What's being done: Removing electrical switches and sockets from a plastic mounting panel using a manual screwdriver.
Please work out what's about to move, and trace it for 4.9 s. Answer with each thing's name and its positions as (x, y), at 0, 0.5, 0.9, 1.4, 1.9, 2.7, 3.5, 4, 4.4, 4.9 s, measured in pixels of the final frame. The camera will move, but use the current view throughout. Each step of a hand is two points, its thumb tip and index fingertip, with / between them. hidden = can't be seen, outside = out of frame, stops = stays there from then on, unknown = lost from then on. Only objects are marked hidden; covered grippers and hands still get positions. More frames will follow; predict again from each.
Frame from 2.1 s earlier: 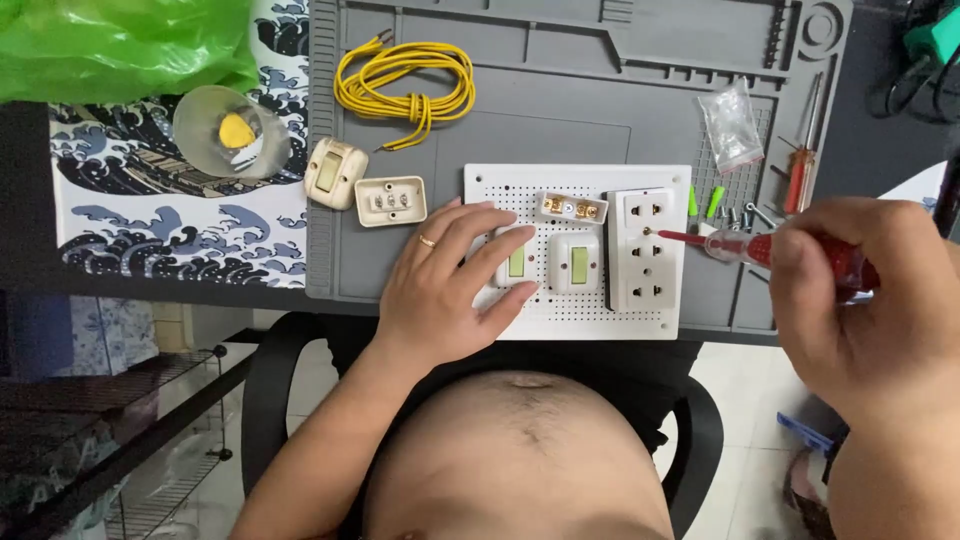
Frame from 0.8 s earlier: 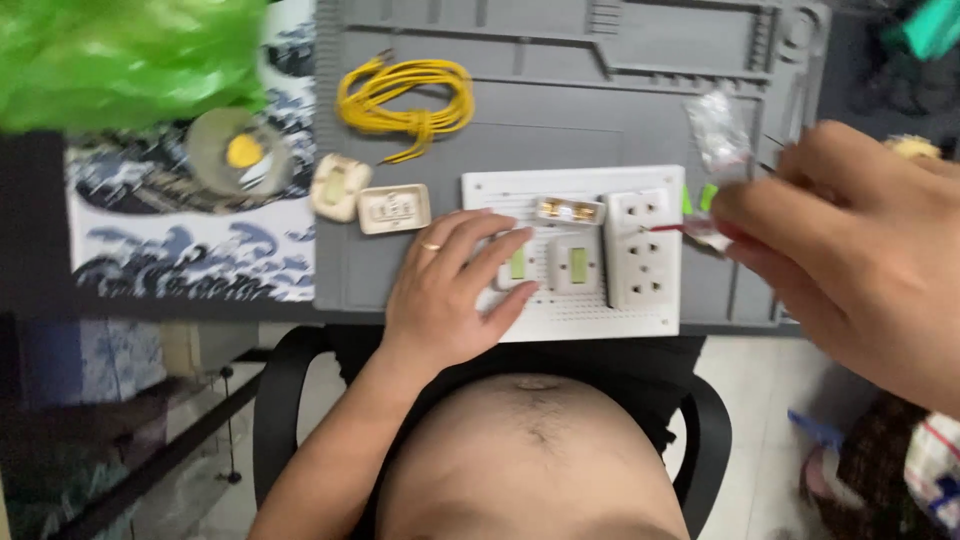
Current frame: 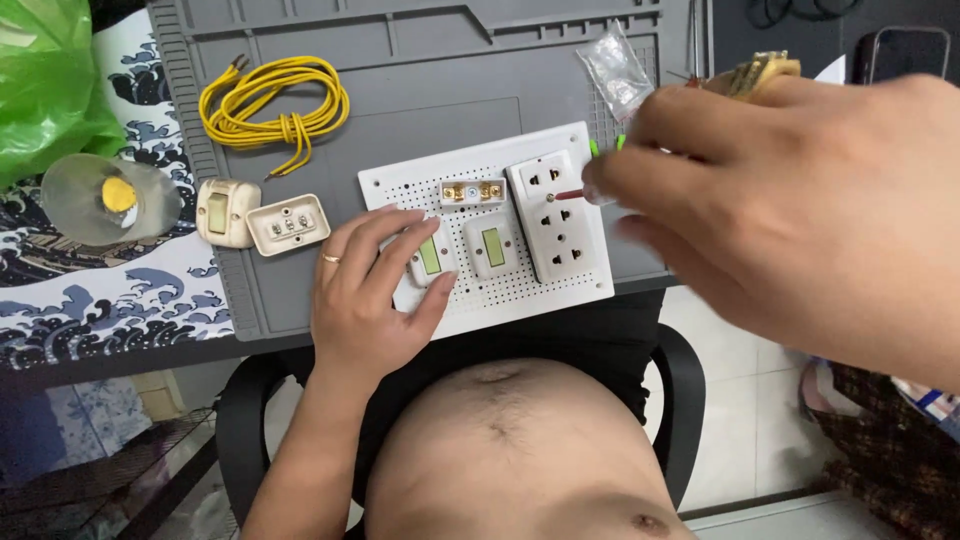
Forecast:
red screwdriver with clear neck: (597, 192) (603, 194) (655, 179) (602, 196) (600, 203) (715, 189) (758, 184) (774, 204) (794, 218) (712, 251)
white three-outlet socket cover: (554, 216) (554, 216) (554, 216) (563, 226) (562, 228) (447, 84) (366, 20) (431, 42) (425, 62) (411, 74)
left hand: (451, 263)/(434, 224) (460, 266)/(435, 225) (590, 303)/(551, 152) (565, 290)/(561, 135) (568, 291)/(556, 132) (486, 149)/outside (251, 31)/outside (489, 92)/outside (468, 132)/(450, 54) (481, 262)/(453, 202)
right hand: (612, 210)/(622, 178) (623, 200)/(623, 163) (688, 176)/(604, 185) (609, 186)/(649, 187) (658, 172)/(633, 198) (720, 202)/(723, 162) (828, 184)/(797, 158) (827, 210)/(803, 184) (823, 232)/(823, 206) (707, 268)/(739, 222)

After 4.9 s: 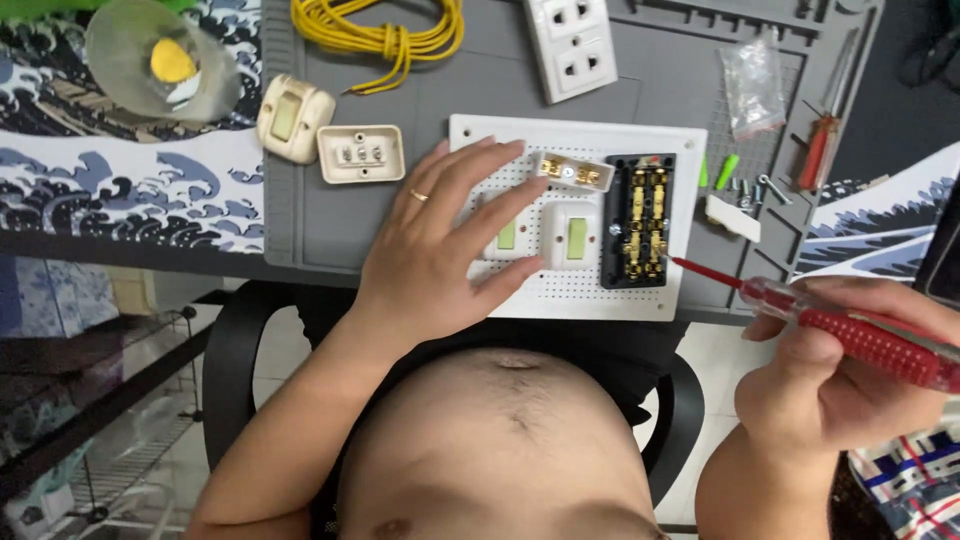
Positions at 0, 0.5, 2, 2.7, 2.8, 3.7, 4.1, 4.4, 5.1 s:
red screwdriver with clear neck: (810, 314) (761, 302) (703, 284) (717, 279) (711, 280) (674, 273) (675, 280) (714, 294) (715, 288)
left hand: (546, 253)/(542, 183) (538, 252)/(540, 182) (535, 251)/(532, 188) (531, 250)/(527, 190) (532, 248)/(529, 190) (537, 253)/(532, 193) (621, 253)/(613, 245) (618, 249)/(612, 253) (618, 237)/(605, 254)
right hand: (811, 333)/(841, 290) (746, 312)/(781, 278) (682, 293)/(788, 336) (679, 306)/(792, 313) (694, 297)/(773, 301) (695, 301)/(712, 293) (674, 319)/(708, 273) (682, 334)/(801, 338) (686, 334)/(748, 263)

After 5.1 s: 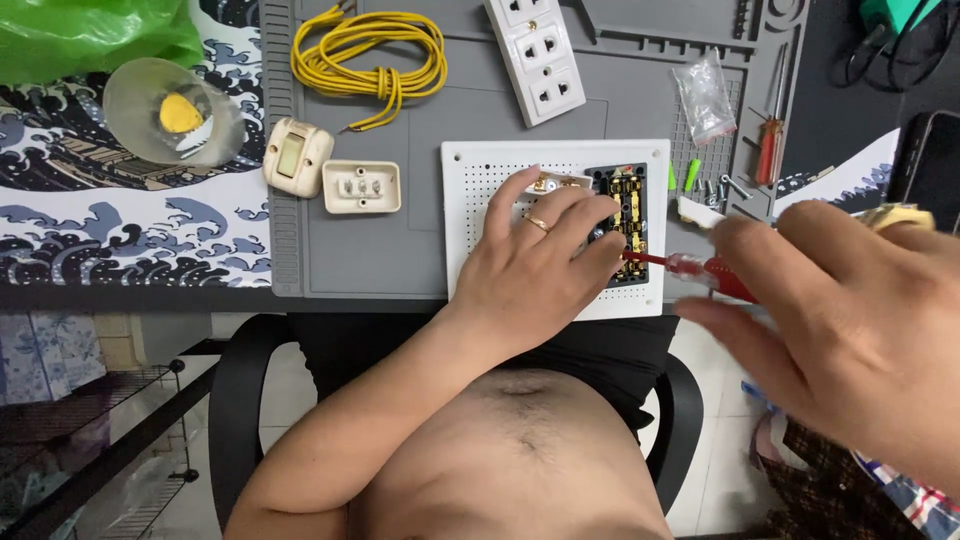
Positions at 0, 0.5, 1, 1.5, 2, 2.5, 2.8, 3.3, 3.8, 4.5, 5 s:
red screwdriver with clear neck: (705, 272) (714, 284) (706, 278) (744, 259) (732, 262) (732, 274) (721, 266) (727, 265) (738, 276) (733, 265) (734, 265)
left hand: (611, 234)/(600, 251) (615, 232)/(601, 249) (620, 234)/(610, 243) (660, 291)/(636, 216) (653, 270)/(636, 219) (650, 269)/(634, 219) (651, 271)/(632, 219) (652, 271)/(634, 214) (651, 270)/(634, 215) (651, 266)/(634, 216) (644, 255)/(632, 221)
right hand: (684, 317)/(731, 246) (692, 312)/(777, 304) (673, 286)/(794, 323) (749, 272)/(769, 259) (733, 273)/(756, 252) (708, 283)/(785, 296) (730, 284)/(734, 249) (735, 296)/(762, 262) (727, 283)/(801, 306) (716, 293)/(765, 268) (763, 261)/(756, 260)

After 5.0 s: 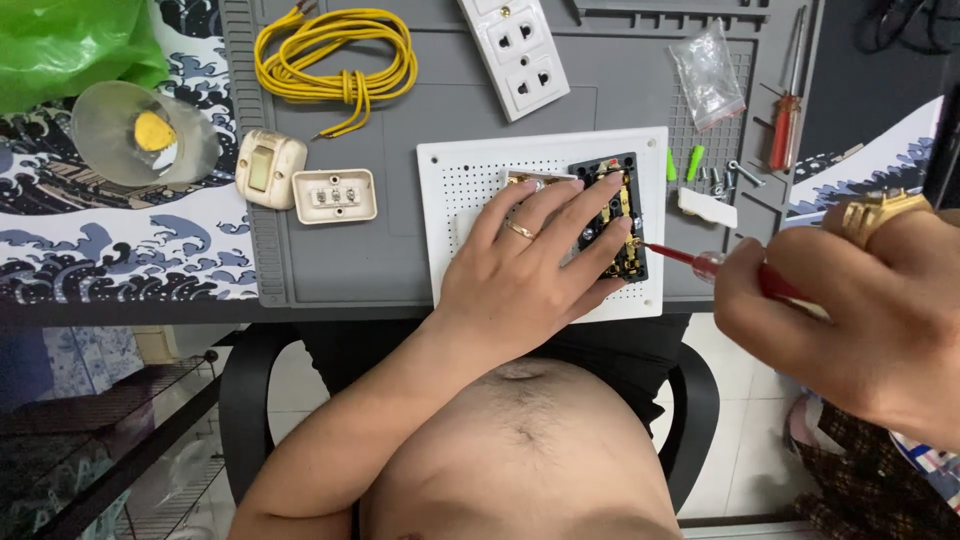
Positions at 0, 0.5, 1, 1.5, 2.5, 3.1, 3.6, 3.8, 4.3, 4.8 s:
red screwdriver with clear neck: (727, 268) (754, 233) (692, 238) (700, 238) (753, 271) (727, 253) (716, 258) (743, 266) (736, 275) (721, 260)
left hand: (628, 260)/(615, 224) (637, 258)/(623, 217) (645, 255)/(627, 216) (640, 251)/(622, 217) (644, 265)/(625, 220) (634, 265)/(619, 222) (639, 277)/(624, 223) (638, 272)/(634, 224) (645, 272)/(626, 219) (627, 262)/(646, 217)
right hand: (759, 265)/(752, 263) (938, 237)/(866, 247) (903, 286)/(849, 317) (945, 264)/(858, 302) (754, 271)/(817, 277) (720, 281)/(748, 217) (694, 279)/(737, 243) (837, 259)/(716, 258) (803, 270)/(693, 254) (692, 269)/(819, 296)

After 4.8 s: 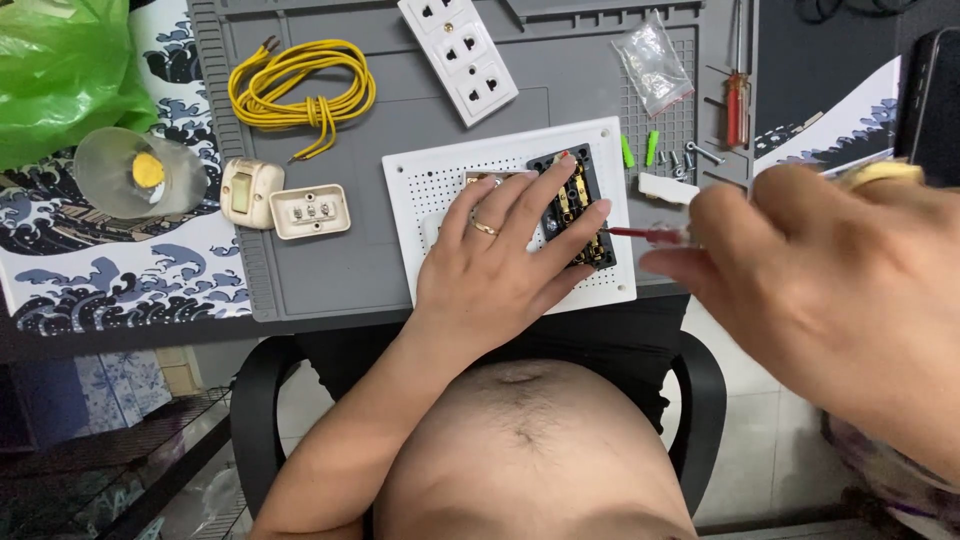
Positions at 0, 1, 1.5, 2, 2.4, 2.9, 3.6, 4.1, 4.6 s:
red screwdriver with clear neck: (672, 235) (691, 250) (692, 242) (738, 232) (879, 181) (809, 187) (849, 193) (839, 191) (820, 182)
left hand: (594, 249)/(602, 203) (581, 250)/(596, 221) (600, 233)/(601, 165) (614, 237)/(602, 238) (634, 205)/(612, 219) (640, 219)/(633, 208) (625, 231)/(616, 203) (669, 211)/(616, 197) (583, 62)/(630, 14)
right hand: (646, 247)/(767, 260) (756, 250)/(705, 266) (751, 253)/(660, 228) (816, 250)/(769, 245) outside/(919, 180) (869, 188)/(825, 180) (914, 192)/(865, 187) (908, 191)/(860, 187) (889, 182)/(848, 177)

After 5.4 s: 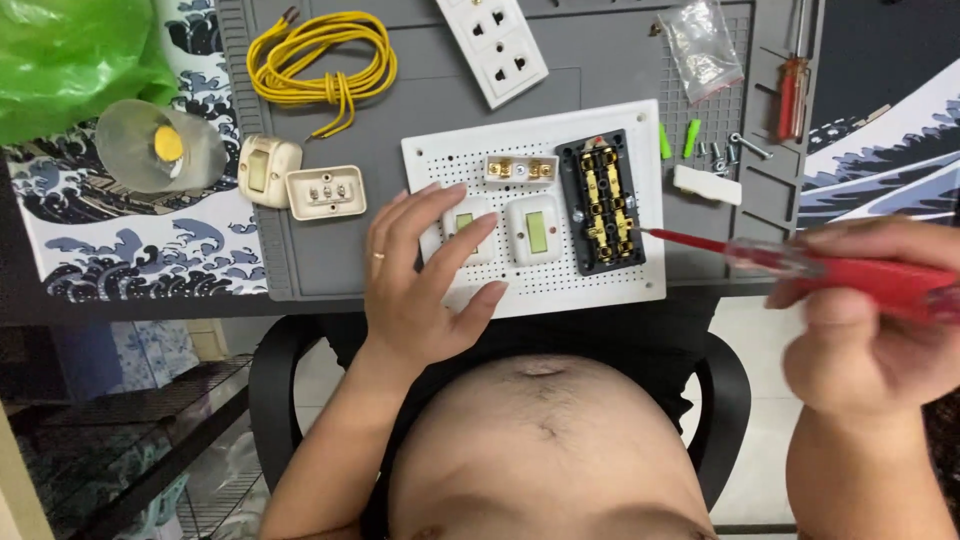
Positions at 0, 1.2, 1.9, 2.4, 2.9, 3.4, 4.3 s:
red screwdriver with clear neck: (802, 266) (687, 266) (615, 245) hidden hidden hidden (641, 243)
left hand: (497, 282)/(491, 221) (484, 268)/(492, 234) (484, 266)/(492, 235) (501, 257)/(495, 224) (528, 226)/(541, 182) (517, 223)/(548, 198) (583, 241)/(578, 230)
right hand: (831, 303)/(846, 241) (674, 298)/(701, 210) (798, 214)/(700, 253) (650, 256)/(644, 260) (630, 254)/(606, 255) (632, 232)/(609, 247) (726, 265)/(669, 280)

